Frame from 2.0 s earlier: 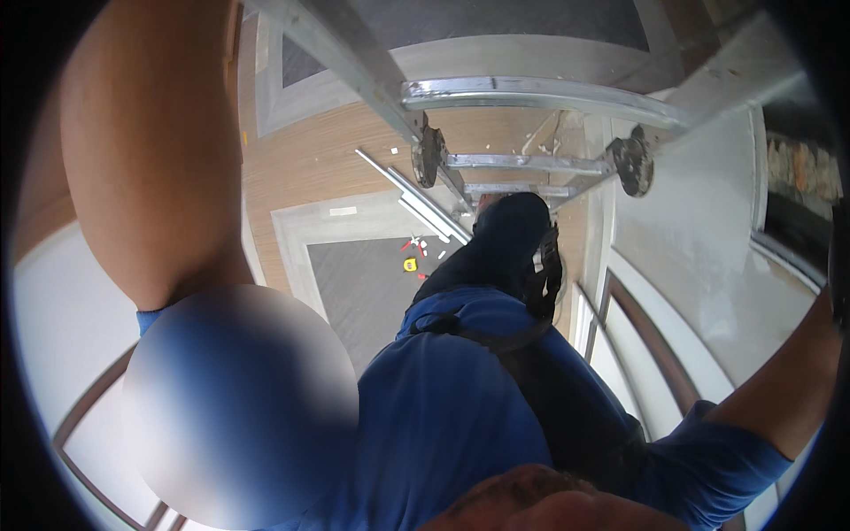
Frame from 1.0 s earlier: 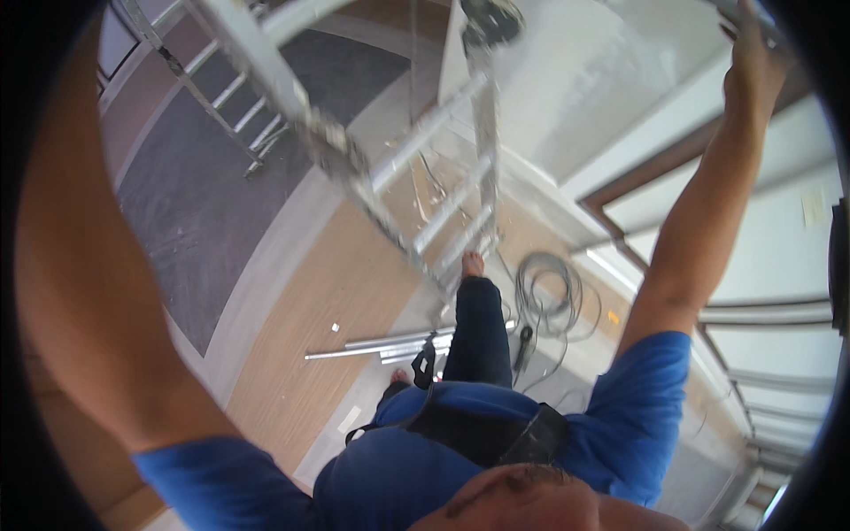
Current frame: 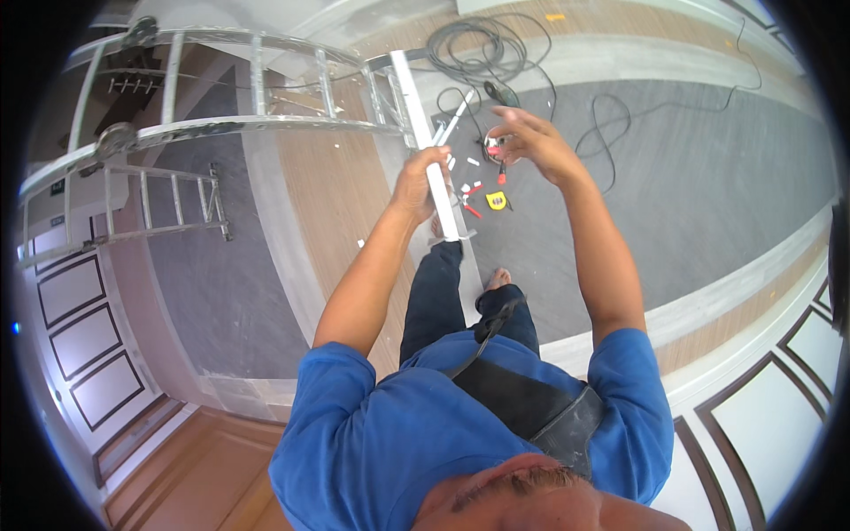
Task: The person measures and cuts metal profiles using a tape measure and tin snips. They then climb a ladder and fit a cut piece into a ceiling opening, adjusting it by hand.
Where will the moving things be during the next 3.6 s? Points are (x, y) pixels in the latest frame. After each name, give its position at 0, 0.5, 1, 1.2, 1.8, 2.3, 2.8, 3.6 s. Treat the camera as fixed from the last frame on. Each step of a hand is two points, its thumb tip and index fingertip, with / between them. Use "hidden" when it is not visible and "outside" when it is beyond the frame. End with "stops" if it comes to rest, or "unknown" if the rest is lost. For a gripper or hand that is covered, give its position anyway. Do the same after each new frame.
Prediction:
silver metal channel profile: (425, 146) (438, 137) (417, 157) (402, 170) (416, 188) (440, 196) (443, 195) (426, 200)
left hand: (439, 147)/(436, 160) (439, 130)/(441, 140) (415, 148)/(418, 154) (400, 163)/(405, 169) (419, 184)/(421, 188) (444, 196)/(446, 200) (448, 196)/(449, 199) (432, 200)/(433, 202)
right hand: (509, 115)/(495, 114) (503, 171)/(506, 173) (462, 199)/(461, 179) (465, 201)/(465, 188) (462, 224)/(460, 224) (464, 231)/(461, 229) (465, 229)/(466, 231) (455, 231)/(457, 235)

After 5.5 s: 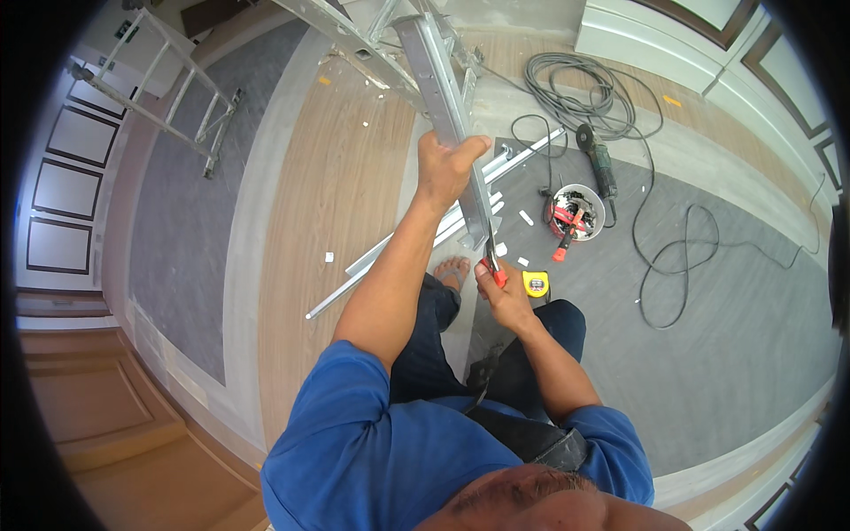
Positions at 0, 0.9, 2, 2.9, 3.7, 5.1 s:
silver metal channel profile: (454, 133) (431, 140) (450, 138) (426, 147) (420, 146) (419, 163)
red-handled tin snips: (493, 262) (493, 267) (506, 265) (492, 273) (492, 270) (484, 293)
left hand: (482, 133)/(477, 147) (418, 99)/(442, 106) (428, 96)/(466, 115) (394, 105)/(447, 118) (420, 103)/(441, 116) (421, 141)/(426, 162)
right hand: (477, 266)/(483, 277) (481, 284)/(479, 272) (492, 274)/(485, 259) (477, 283)/(475, 281) (479, 271)/(485, 274) (471, 306)/(473, 317)

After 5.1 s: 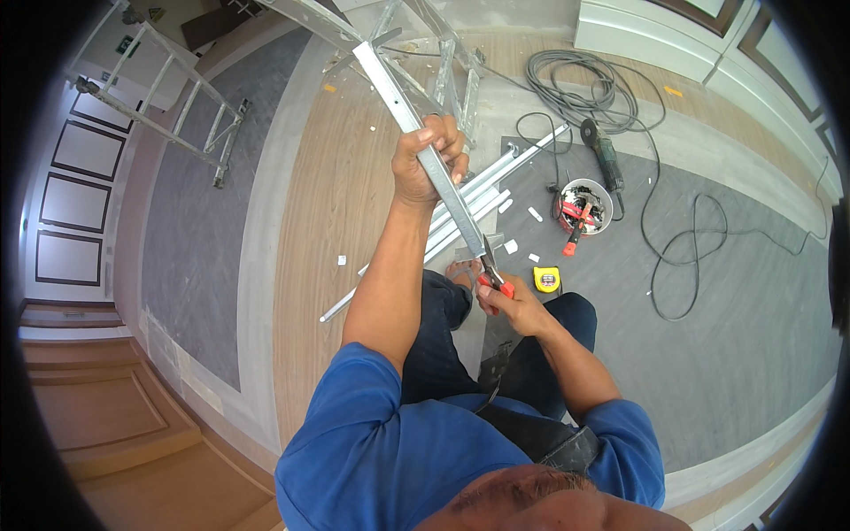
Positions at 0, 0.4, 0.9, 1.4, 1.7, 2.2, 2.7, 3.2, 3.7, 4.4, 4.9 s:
silver metal channel profile: (424, 149) (419, 147) (406, 139) (411, 140) (418, 137) (528, 212) (481, 125) (412, 136) (410, 149) (441, 157) (505, 167)
red-handled tin snips: (493, 276) (488, 274) (490, 271) (494, 272) (496, 272) (495, 278) (510, 258) (517, 265) (524, 274) (518, 279) (514, 261)
left hand: (424, 128)/(430, 148) (423, 125)/(425, 145) (414, 122)/(415, 141) (425, 125)/(424, 140) (434, 127)/(435, 139) (526, 230)/(519, 207) (503, 142)/(484, 133) (374, 96)/(404, 100) (374, 112)/(422, 115) (451, 148)/(472, 153) (532, 180)/(512, 169)
right hand: (480, 289)/(483, 301) (473, 289)/(474, 298) (479, 287)/(480, 289) (482, 285)/(487, 296) (485, 283)/(492, 297) (480, 278)/(489, 297) (496, 255)/(495, 282) (503, 277)/(505, 292) (511, 285)/(524, 303) (509, 289)/(534, 306) (510, 272)/(535, 284)

